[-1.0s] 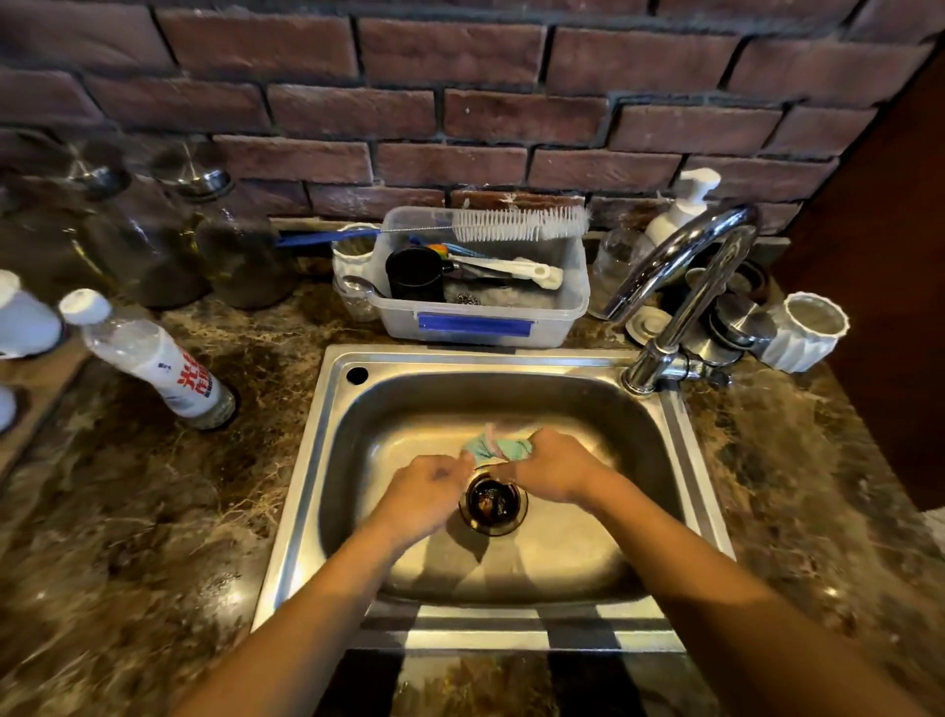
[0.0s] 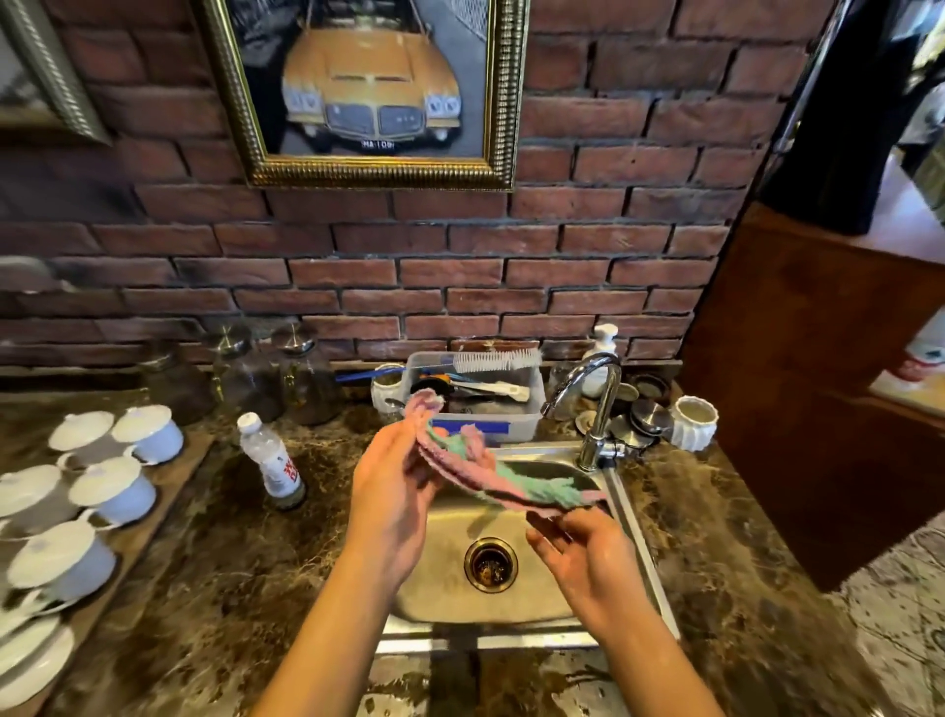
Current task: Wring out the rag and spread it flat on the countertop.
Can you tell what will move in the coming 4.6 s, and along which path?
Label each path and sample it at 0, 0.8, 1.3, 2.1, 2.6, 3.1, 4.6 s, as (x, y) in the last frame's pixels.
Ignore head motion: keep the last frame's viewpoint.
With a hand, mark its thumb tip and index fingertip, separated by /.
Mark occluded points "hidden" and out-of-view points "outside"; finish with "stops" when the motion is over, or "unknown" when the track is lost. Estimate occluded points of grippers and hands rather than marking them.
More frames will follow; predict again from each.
pink and green rag: (492, 473) (601, 513) (517, 544) (283, 539) (278, 576) (285, 574) (244, 533)
left hand: (418, 423)/(436, 421) (603, 512)/(549, 457) (459, 526)/(480, 484) (232, 514)/(243, 502) (243, 592)/(274, 545) (248, 579)/(257, 514) (191, 517)/(215, 510)
right hand: (553, 523)/(544, 496) (614, 458)/(573, 473) (552, 511)/(560, 462) (342, 510)/(329, 490) (292, 527)/(287, 498) (315, 524)/(308, 496) (315, 519)/(308, 508)

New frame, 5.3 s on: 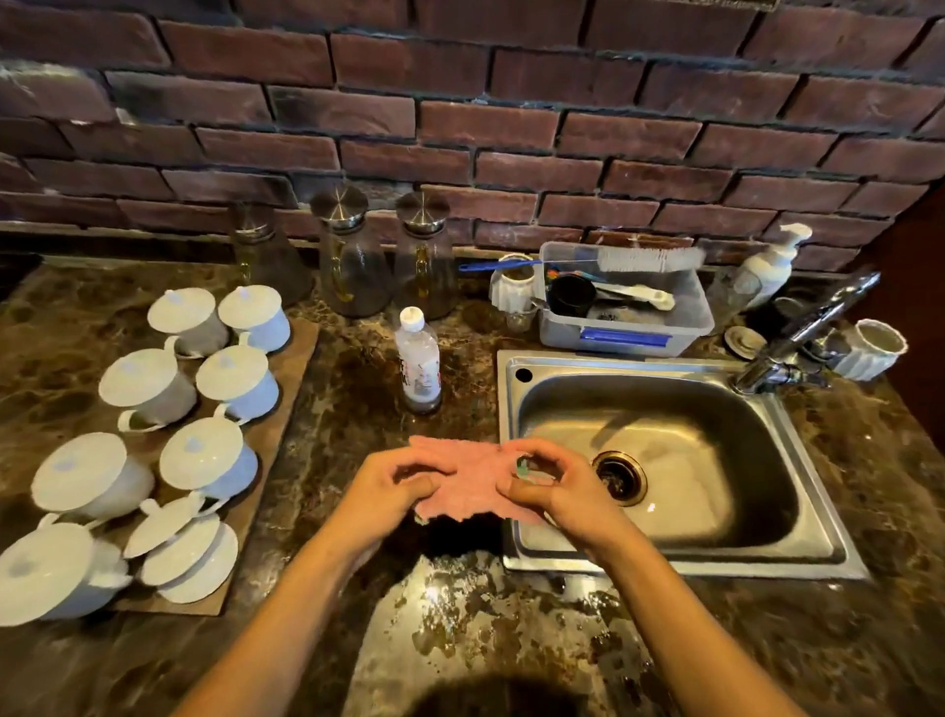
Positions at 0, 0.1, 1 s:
pink and green rag: (472, 479) (462, 480) (445, 477)
left hand: (435, 485)/(453, 469) (430, 476)/(450, 459) (435, 501)/(425, 468)
right hand: (500, 488)/(500, 449) (493, 485)/(491, 455) (464, 488)/(465, 454)

